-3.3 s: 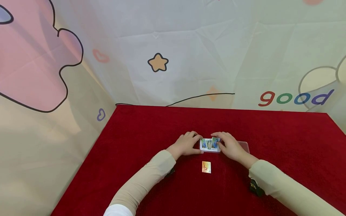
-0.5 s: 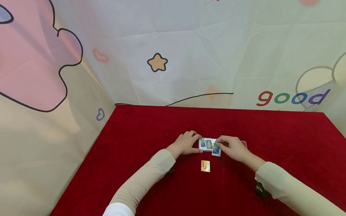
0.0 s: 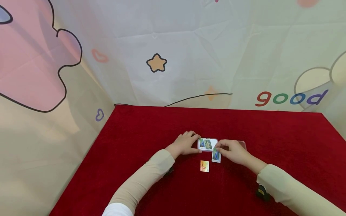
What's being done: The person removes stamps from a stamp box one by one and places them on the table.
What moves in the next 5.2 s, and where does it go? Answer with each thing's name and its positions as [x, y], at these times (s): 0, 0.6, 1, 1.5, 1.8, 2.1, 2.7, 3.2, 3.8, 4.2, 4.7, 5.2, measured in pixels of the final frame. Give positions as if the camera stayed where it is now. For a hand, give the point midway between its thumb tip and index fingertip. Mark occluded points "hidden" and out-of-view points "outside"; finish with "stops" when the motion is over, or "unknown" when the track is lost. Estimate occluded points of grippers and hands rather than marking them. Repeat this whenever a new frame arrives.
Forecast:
blue landscape stamp: [216, 155] [218, 164] stops
right hand: [215, 147] [215, 154] [214, 156] [213, 156] [214, 156] [213, 156] [215, 154] [216, 150] [215, 143] [214, 141] [211, 139] [207, 141]

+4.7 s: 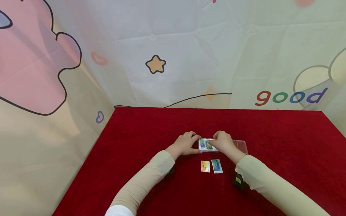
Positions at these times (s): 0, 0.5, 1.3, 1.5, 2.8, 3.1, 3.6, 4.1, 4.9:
green stamp with oval design: [209, 145] [209, 145] [208, 145] [208, 145] [209, 144] [209, 144] [209, 144] [210, 143] [213, 139]

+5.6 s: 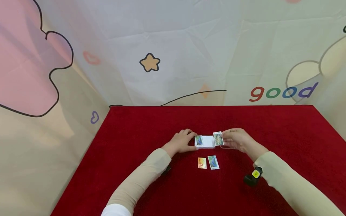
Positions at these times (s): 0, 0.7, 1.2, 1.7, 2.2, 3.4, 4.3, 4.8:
green stamp with oval design: [218, 139] [223, 147] [226, 155] [226, 160] [226, 162] stops
right hand: [219, 134] [222, 141] [225, 149] [226, 154] [226, 156] [227, 156] [228, 153] [230, 152]

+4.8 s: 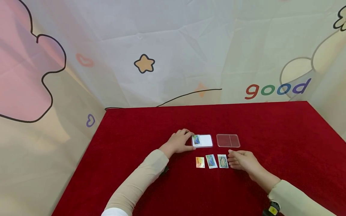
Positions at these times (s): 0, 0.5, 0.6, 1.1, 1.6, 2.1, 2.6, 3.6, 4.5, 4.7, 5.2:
right hand: [227, 151] [228, 152] [228, 152] [223, 148] [217, 142] [210, 138] [204, 136] [197, 137] stops

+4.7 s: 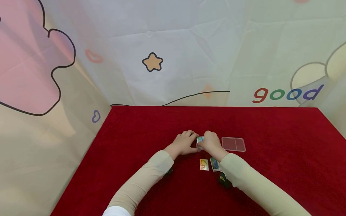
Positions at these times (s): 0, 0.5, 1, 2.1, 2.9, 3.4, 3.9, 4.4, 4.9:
blue landscape stamp: [201, 141] [201, 142] [201, 141] [201, 141] [202, 141] [203, 140] [205, 140] [206, 140] [208, 140]
right hand: [201, 141] [201, 140] [201, 141] [202, 138] [204, 137] [205, 137] [204, 136] [207, 135] [209, 135]

